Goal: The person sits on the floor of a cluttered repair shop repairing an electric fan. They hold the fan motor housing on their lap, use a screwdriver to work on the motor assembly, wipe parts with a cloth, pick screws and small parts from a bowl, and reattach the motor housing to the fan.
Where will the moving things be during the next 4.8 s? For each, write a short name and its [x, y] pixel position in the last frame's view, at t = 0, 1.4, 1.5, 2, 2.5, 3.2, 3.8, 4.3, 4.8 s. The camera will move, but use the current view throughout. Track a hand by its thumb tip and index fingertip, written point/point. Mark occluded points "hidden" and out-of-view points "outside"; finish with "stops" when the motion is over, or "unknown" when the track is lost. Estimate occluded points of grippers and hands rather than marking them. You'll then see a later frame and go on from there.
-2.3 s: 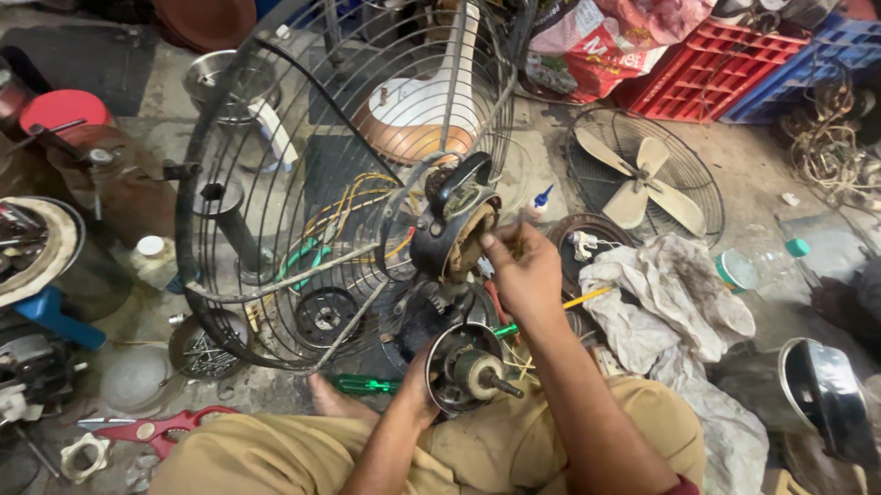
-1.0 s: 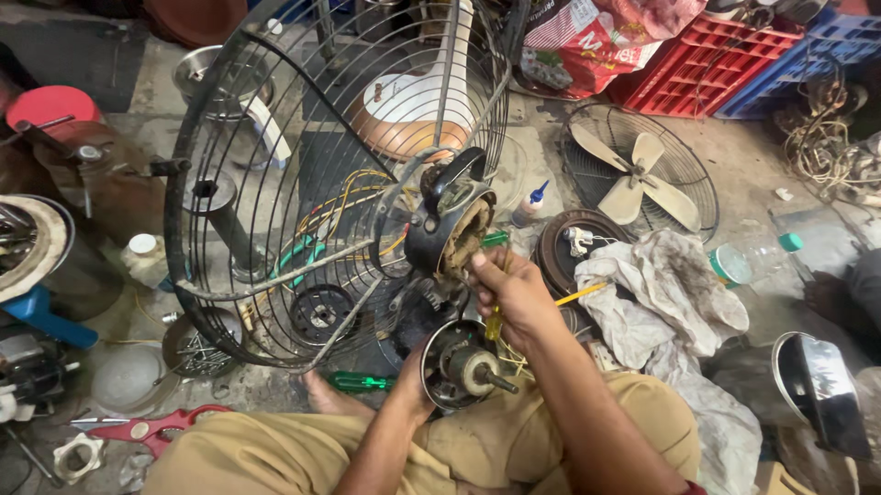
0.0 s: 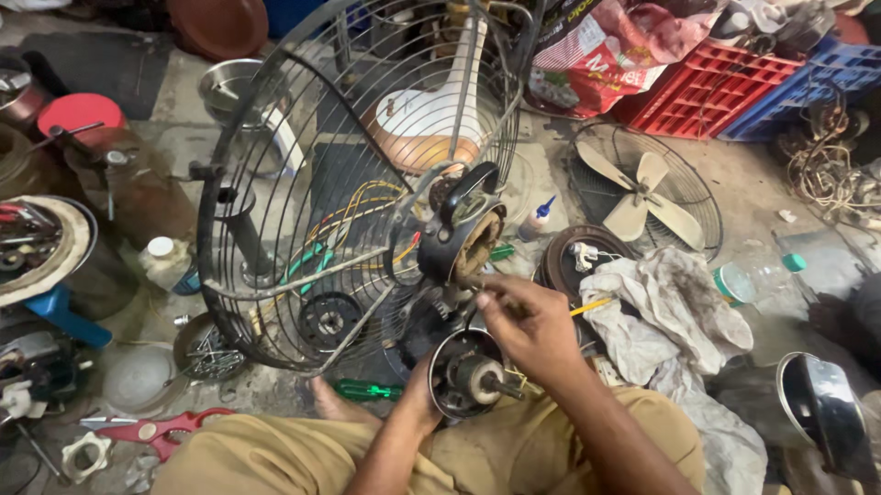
round motor end cover with rotor and shaft: [469, 374] [450, 381] [452, 381] [454, 387] [465, 377] stops
black table fan with wire guard: [406, 224] [389, 216] [388, 224] [399, 220] stops
stained white cloth: [663, 311] [649, 319] [685, 304] [484, 271] [495, 283] [535, 237] [508, 274] [510, 225] [499, 303]
left hand: [455, 334]/[478, 335] [427, 343]/[453, 344] [426, 344]/[451, 343] [430, 337]/[455, 335] [444, 337]/[470, 334] [445, 334]/[471, 333] [452, 335]/[479, 335] stops
right hand: [485, 295]/[484, 272] [680, 316]/[695, 329] [738, 299]/[765, 303] [466, 307]/[467, 268] [478, 272]/[459, 259] [498, 276]/[530, 216] [505, 247]/[511, 244] [501, 241]/[504, 219] [509, 312]/[509, 287]

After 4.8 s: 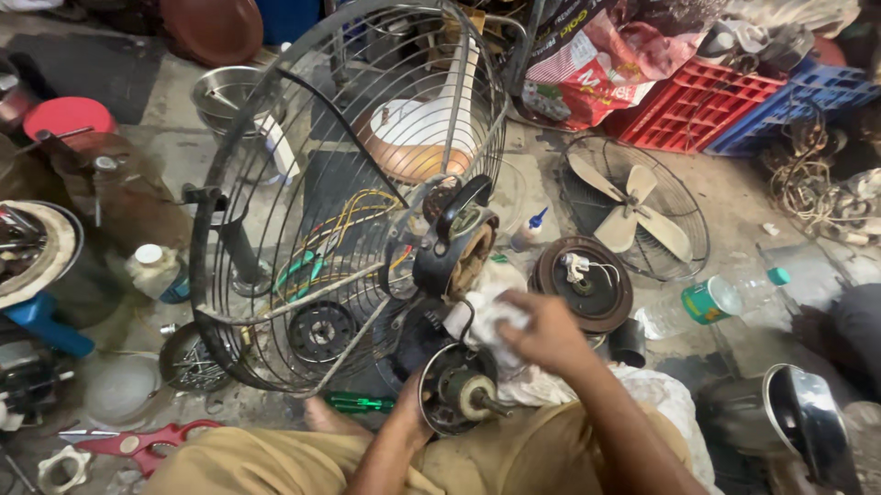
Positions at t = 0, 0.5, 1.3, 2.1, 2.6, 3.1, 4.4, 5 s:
stained white cloth: [491, 313] [509, 252] [511, 255] [511, 279] [517, 299] [602, 287] [650, 332] [650, 332]
right hand: [501, 323]/[501, 298] [464, 315]/[474, 263] [458, 302]/[465, 263] [474, 303]/[484, 283] [566, 264]/[545, 272] [692, 286]/[691, 258] [496, 380]/[503, 378] [492, 326]/[483, 295]

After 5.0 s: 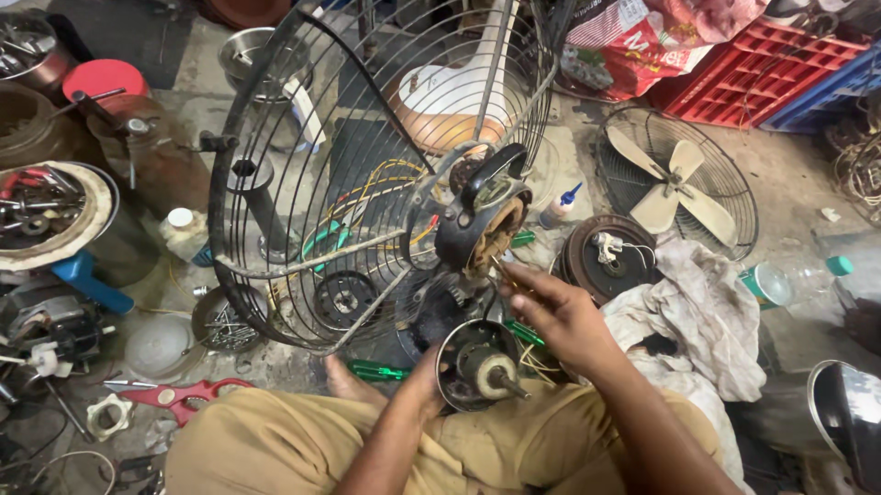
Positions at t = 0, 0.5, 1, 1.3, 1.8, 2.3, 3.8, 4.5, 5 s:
round motor end cover with rotor and shaft: [480, 366] [499, 365] [501, 366] [503, 365] [503, 365] [502, 366] [430, 375] [426, 368] [429, 366]
black table fan with wire guard: [420, 197] [420, 197] [420, 197] [420, 197] [420, 197] [420, 197] [412, 190] [442, 183] [442, 183]
small yellow screwdriver: [511, 279] [505, 281] [509, 283] [511, 278] [504, 279] [514, 277] [523, 276] [571, 239] [561, 236]
left hand: [477, 330]/[501, 335] [490, 329]/[507, 328] [490, 326]/[508, 326] [488, 325]/[505, 330] [488, 328]/[504, 329] [487, 329]/[503, 333] [423, 346]/[441, 353] stops
right hand: [518, 304]/[509, 272] [518, 304]/[513, 281] [511, 297]/[503, 288] [523, 289]/[514, 274] [512, 295]/[505, 280] [528, 285]/[523, 276] [523, 282]/[521, 260] [563, 238]/[554, 214] [558, 234]/[550, 204]

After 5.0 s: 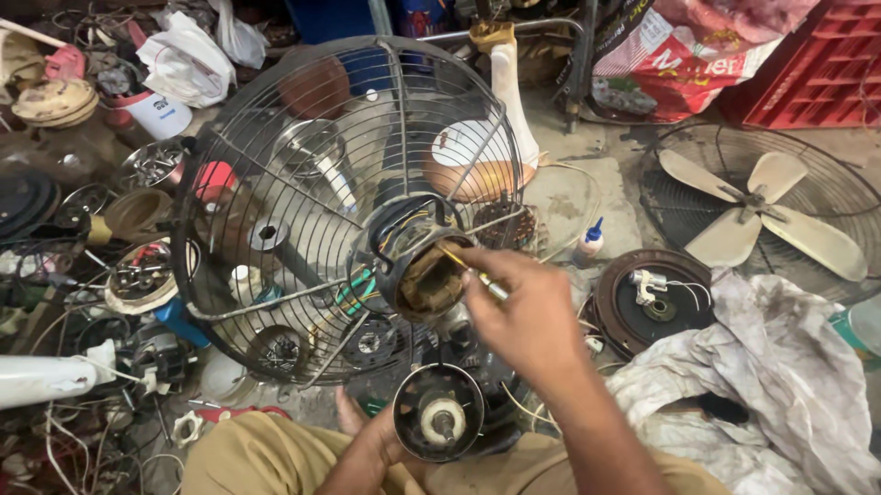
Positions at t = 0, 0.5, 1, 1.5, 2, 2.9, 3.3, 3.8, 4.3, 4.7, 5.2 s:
round motor end cover with rotor and shaft: [439, 412] [442, 412] [445, 412] [448, 408] [454, 408] [455, 409] [457, 408] [469, 407] [471, 408] [483, 410] [493, 410]
small yellow screwdriver: [482, 279] [461, 350] [442, 314] [451, 305] [428, 307] [429, 328] hidden hidden hidden [429, 328] [472, 344]
left hand: [437, 386]/[455, 399] [445, 379]/[470, 388] [451, 376]/[478, 383] [449, 380]/[472, 383] [454, 381]/[476, 385] [455, 377]/[481, 383] [454, 377]/[476, 378] [460, 372]/[485, 379] [468, 375]/[489, 377] [474, 373]/[497, 378] [476, 371]/[505, 377]
right hand: [475, 277]/[469, 248] [445, 349]/[437, 318] [435, 322]/[429, 286] [452, 315]/[435, 285] [440, 312]/[423, 282] [452, 360]/[432, 328] [459, 352]/[442, 321] [443, 332]/[425, 307] [456, 361]/[435, 328] [456, 356]/[440, 325] [468, 354]/[463, 318]

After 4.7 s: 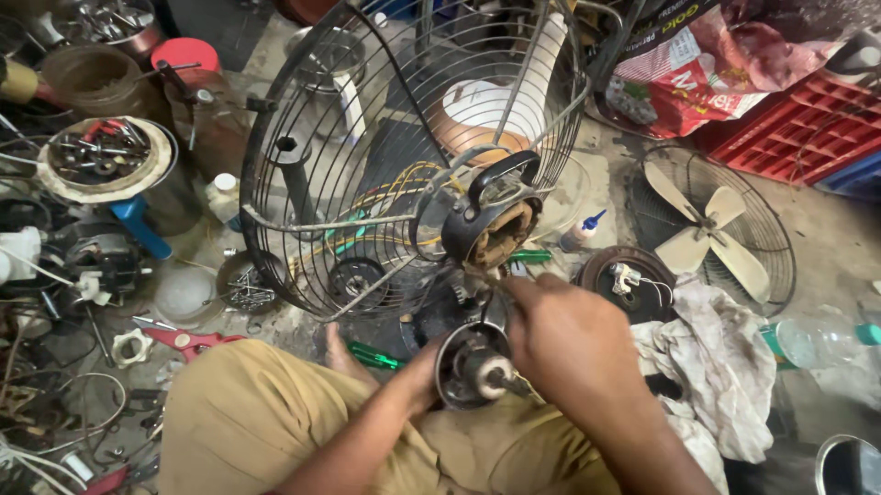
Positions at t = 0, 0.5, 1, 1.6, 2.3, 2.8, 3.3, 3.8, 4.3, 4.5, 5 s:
small yellow screwdriver: [496, 283] [547, 305] [523, 244] [528, 302] [518, 296] [509, 299] [523, 289] [532, 285] [553, 269] [515, 265] hidden
stained white cloth: [709, 357] [709, 357] [709, 357] [709, 357] [709, 357] [709, 357] [709, 357] [709, 357] [709, 357] [709, 357] [685, 361]
right hand: [523, 314]/[505, 282] [543, 314]/[538, 280] [529, 265]/[528, 235] [528, 307]/[528, 285] [518, 306]/[518, 287] [513, 306]/[500, 291] [524, 295]/[511, 280] [524, 290]/[516, 276] [552, 277]/[549, 264] [522, 284]/[527, 263] [585, 383]/[623, 357]

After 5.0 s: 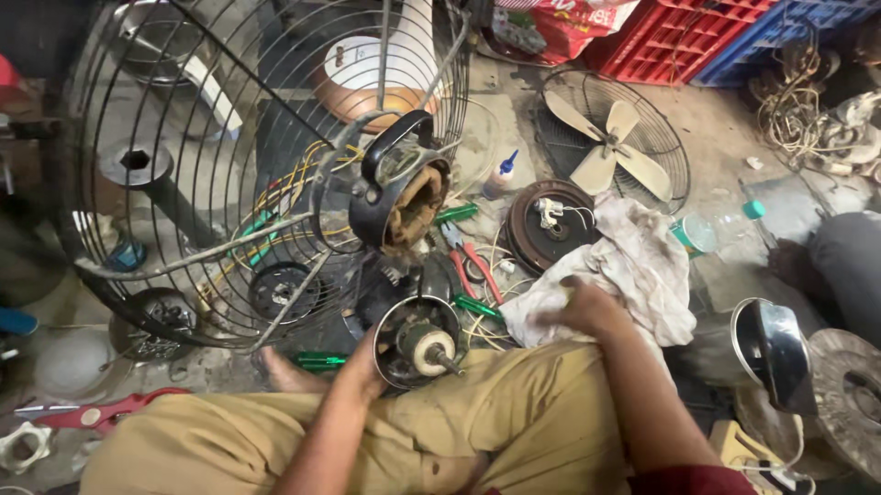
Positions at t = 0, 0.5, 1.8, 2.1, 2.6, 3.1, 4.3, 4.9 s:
round motor end cover with rotor and shaft: [418, 344] [425, 341] [427, 337] [430, 334] [444, 323] [442, 325] stops
stained white cloth: [617, 272] [539, 242] [533, 250] [522, 264] stops
left hand: [410, 304]/[436, 309] [405, 303]/[430, 305] [415, 303]/[440, 307] [411, 299]/[440, 300] [406, 305]/[422, 305] [396, 303]/[415, 304] [397, 309]/[425, 304] [399, 299]/[417, 297]
right hand: [536, 317]/[564, 283] [507, 261]/[505, 218] [481, 279]/[466, 258] [518, 287]/[529, 259] [483, 348]/[494, 301] [525, 281]/[526, 278] [538, 233]/[540, 219] [499, 336]/[506, 331]

